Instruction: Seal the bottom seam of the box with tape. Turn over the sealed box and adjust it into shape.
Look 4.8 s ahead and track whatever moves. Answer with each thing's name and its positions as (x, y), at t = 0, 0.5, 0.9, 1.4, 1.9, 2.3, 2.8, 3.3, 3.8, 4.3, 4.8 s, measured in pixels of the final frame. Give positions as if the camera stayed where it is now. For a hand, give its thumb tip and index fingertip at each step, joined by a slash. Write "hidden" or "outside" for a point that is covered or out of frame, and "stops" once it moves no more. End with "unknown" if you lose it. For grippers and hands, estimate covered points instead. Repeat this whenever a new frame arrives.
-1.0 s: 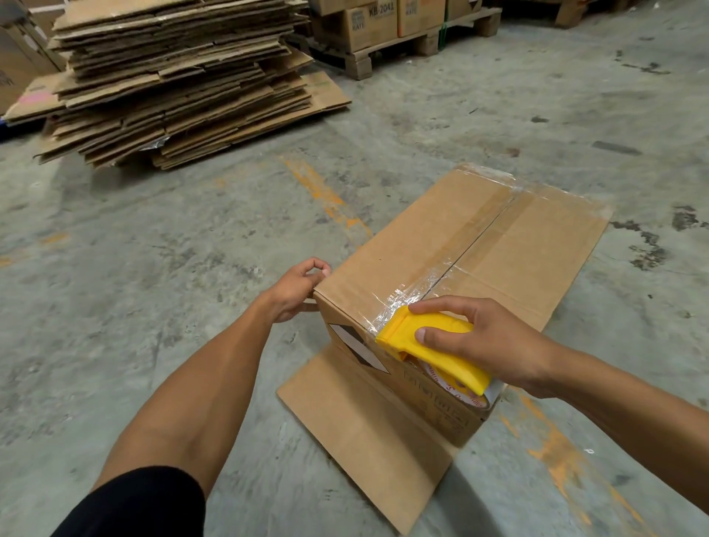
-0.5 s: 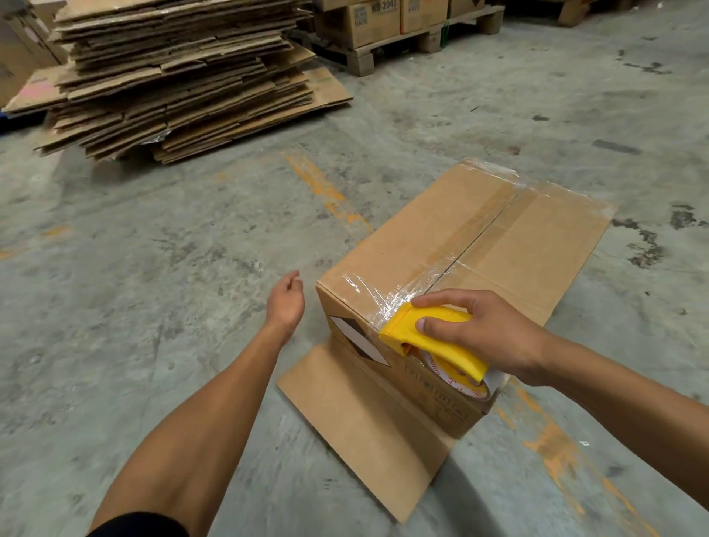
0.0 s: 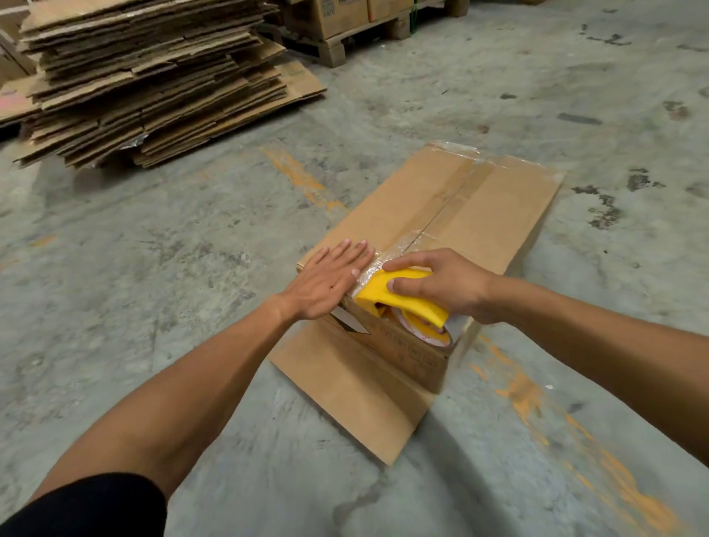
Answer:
brown cardboard box with blue print: (427, 244) (427, 244) (427, 244) (427, 244) (428, 251) (386, 264) (372, 267) (363, 267) (367, 270) (358, 276) (231, 223)
yellow tape dispenser: (405, 306) (568, 395) (540, 390) (523, 385) (541, 435) (452, 445) (378, 429) (386, 428) (386, 428) (386, 428) hidden
left hand: (357, 270)/(372, 248) (366, 276)/(375, 247) (467, 321)/(471, 277) (475, 335)/(488, 296) (462, 345)/(485, 287) (305, 340)/(329, 301) (288, 337)/(293, 299) (276, 291)/(259, 268) (275, 253)/(251, 250) (256, 255)/(219, 256) (80, 231)/(9, 237)
right hand: (389, 286)/(384, 271) (545, 373)/(526, 351) (518, 370)/(505, 350) (505, 360)/(501, 362) (508, 420)/(500, 414) (434, 449)/(410, 419) (415, 453)/(367, 458) (390, 269)/(380, 263) (402, 222)/(399, 203) (405, 193)/(420, 190) (299, 142)/(313, 93)

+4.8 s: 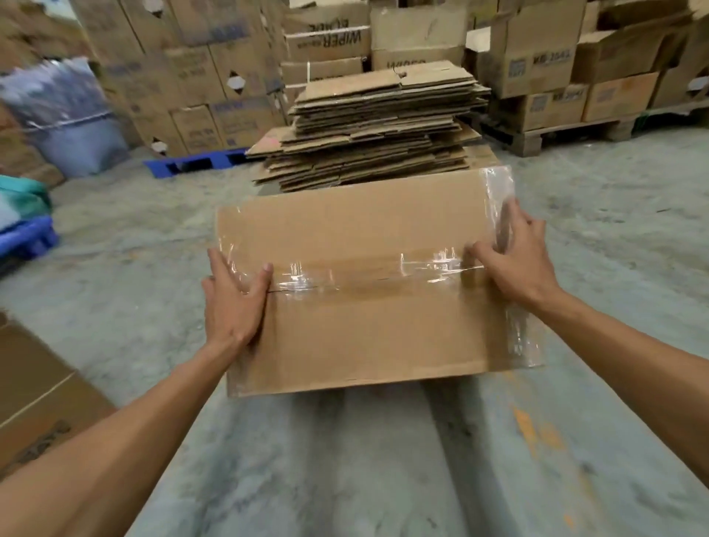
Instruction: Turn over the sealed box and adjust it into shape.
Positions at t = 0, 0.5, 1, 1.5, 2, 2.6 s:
brown cardboard box with blue print: (373, 286) (367, 324) (368, 317) (371, 318) (358, 297) (358, 311)
left hand: (268, 264)/(228, 252) (258, 335)/(231, 327) (256, 282)/(251, 292) (257, 280)/(245, 282) (258, 335)/(211, 307) (269, 378)/(243, 349)
right hand: (469, 243)/(501, 201) (483, 285)/(506, 256) (480, 245)/(479, 253) (460, 245)/(460, 261) (467, 289)/(496, 241) (462, 349)/(485, 300)

